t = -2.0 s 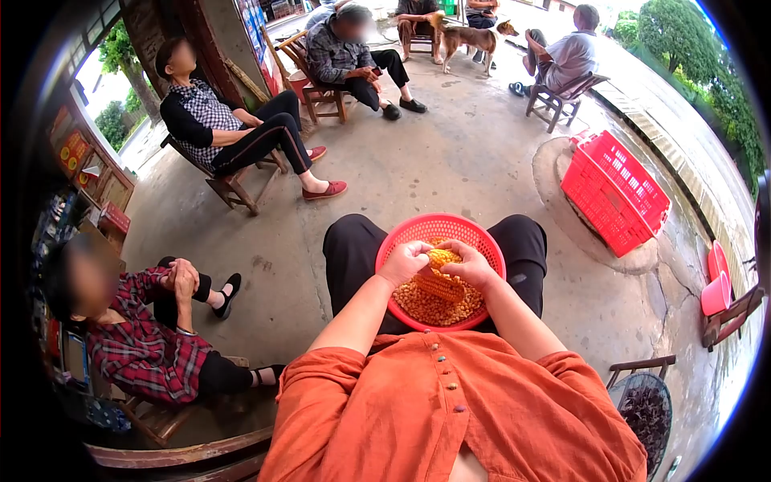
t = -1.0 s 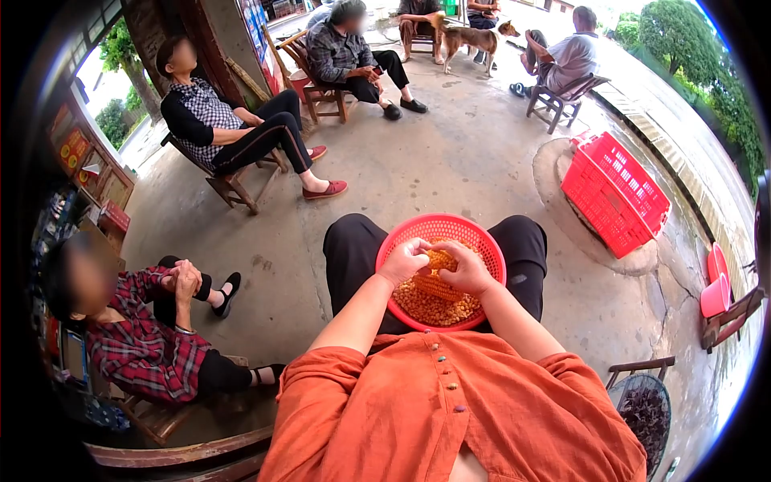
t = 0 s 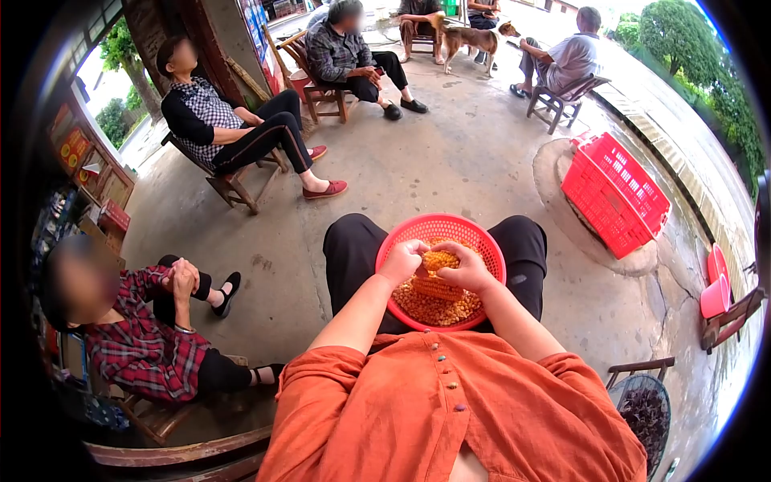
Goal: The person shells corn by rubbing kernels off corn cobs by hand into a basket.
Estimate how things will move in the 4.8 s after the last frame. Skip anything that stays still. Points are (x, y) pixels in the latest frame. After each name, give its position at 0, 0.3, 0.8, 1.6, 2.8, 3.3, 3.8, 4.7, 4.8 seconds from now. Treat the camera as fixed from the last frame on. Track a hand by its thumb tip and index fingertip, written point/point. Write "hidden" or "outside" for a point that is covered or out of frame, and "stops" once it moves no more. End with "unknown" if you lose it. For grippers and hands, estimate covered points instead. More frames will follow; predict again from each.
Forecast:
right hand: (441, 272)/(435, 250) (441, 269)/(438, 246) (444, 269)/(444, 247) (448, 257)/(450, 237) (448, 251)/(450, 236) (446, 252)/(447, 238) (440, 258)/(445, 242) (445, 257)/(446, 239) (439, 266)/(438, 245)

